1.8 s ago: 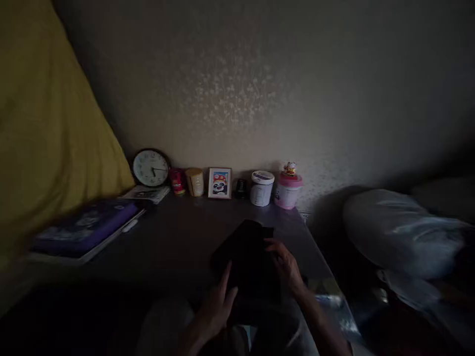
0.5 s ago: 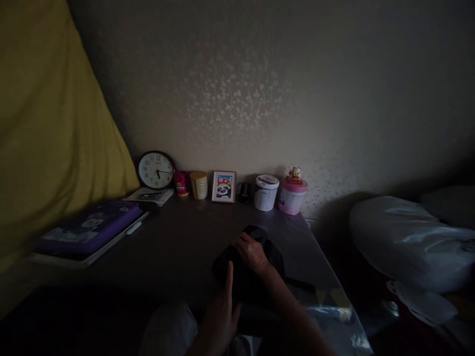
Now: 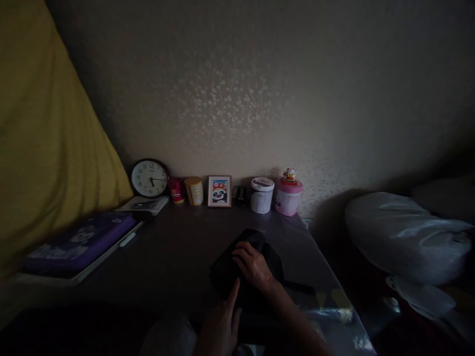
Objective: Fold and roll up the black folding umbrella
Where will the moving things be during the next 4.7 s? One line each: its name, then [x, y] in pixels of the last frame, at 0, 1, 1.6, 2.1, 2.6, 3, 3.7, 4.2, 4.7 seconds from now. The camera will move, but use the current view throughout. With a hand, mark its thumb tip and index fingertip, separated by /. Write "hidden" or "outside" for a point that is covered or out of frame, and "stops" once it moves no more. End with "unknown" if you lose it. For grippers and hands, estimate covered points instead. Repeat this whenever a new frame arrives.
left hand: [236, 308]/[237, 282] [234, 307]/[235, 280] [233, 297]/[228, 277] [233, 296]/[228, 276] [232, 299]/[229, 280] [233, 307]/[231, 283] [233, 324]/[227, 278] [233, 322]/[235, 284] [234, 319]/[234, 284]
right hand: [237, 259]/[232, 255] [245, 242]/[241, 240] [286, 274]/[277, 265] [287, 284]/[274, 277] [270, 263]/[262, 258] [244, 251]/[236, 248] [232, 255]/[225, 253] [231, 257]/[225, 254] [243, 244]/[239, 240]

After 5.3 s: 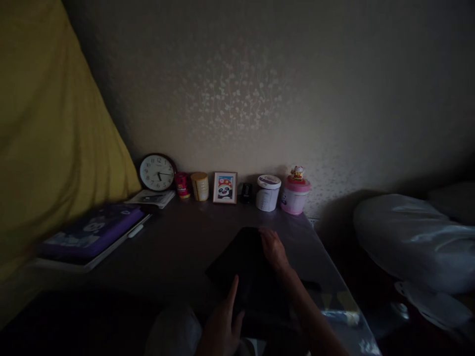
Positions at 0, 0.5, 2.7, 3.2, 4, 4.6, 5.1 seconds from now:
left hand: [238, 312]/[236, 278] [238, 311]/[236, 278] [229, 298]/[230, 277] unknown
right hand: [262, 236]/[256, 230] [262, 250]/[248, 243] unknown

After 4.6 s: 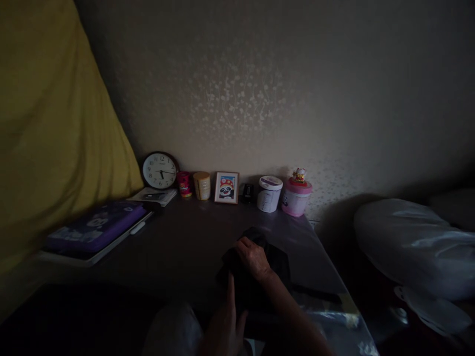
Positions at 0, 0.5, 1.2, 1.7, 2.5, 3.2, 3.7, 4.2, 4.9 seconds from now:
left hand: [241, 310]/[231, 276] [242, 314]/[246, 280] [242, 312]/[242, 281] [243, 313]/[240, 282] [242, 314]/[241, 283] [241, 307]/[236, 280] [238, 300]/[232, 279] [238, 301]/[231, 279] [237, 304]/[235, 281]
right hand: [237, 249]/[235, 249] [238, 251]/[235, 252] [253, 256]/[247, 249] [251, 252]/[245, 250] [259, 238]/[254, 234] [297, 272]/[290, 269] [298, 280]/[285, 269] [289, 267]/[277, 264] [245, 248]/[238, 245]

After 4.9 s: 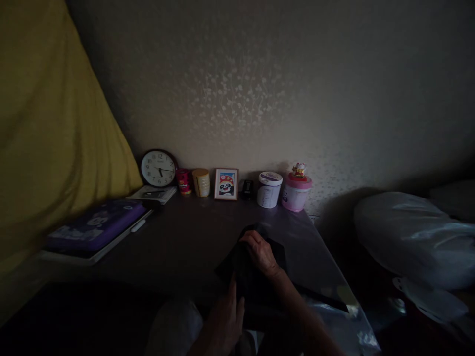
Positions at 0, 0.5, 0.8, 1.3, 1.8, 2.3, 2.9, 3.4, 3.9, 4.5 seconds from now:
left hand: [239, 298]/[236, 275] [240, 299]/[232, 268] [241, 303]/[248, 276] [240, 301]/[244, 275] [239, 300]/[238, 275] [238, 299]/[237, 274] [243, 295]/[240, 268] [237, 299]/[233, 273] [235, 297]/[232, 275] [242, 303]/[236, 271]
right hand: [246, 243]/[239, 241] [243, 244]/[236, 242] [242, 245]/[235, 242] [252, 256]/[246, 254] [257, 235]/[252, 230] [246, 244]/[242, 241] [246, 246]/[240, 245] [253, 228]/[250, 226] [276, 239]/[271, 233] [282, 263]/[282, 260]

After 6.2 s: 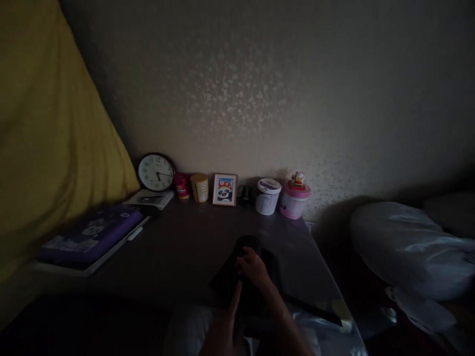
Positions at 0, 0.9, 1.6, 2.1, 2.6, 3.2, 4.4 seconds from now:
left hand: [236, 327]/[238, 283] [236, 322]/[235, 286] [238, 313]/[233, 281] [237, 314]/[231, 283] [236, 316]/[230, 284] [236, 316]/[230, 283] [233, 313]/[228, 284]
right hand: [240, 257]/[240, 248] [249, 251]/[244, 245] [279, 262]/[275, 260] [264, 265]/[259, 262] [277, 270]/[273, 267] [277, 264]/[274, 264] [266, 250]/[266, 256]

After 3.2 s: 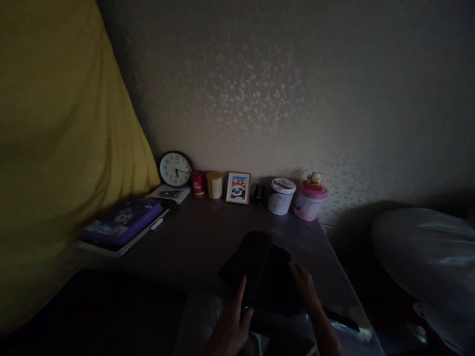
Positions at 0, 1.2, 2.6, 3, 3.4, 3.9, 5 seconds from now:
right hand: [290, 264]/[287, 264] [280, 249]/[279, 255] [250, 257]/[245, 255] [260, 244]/[256, 239] [258, 248]/[253, 243] [292, 261]/[289, 258] [287, 257]/[284, 262]

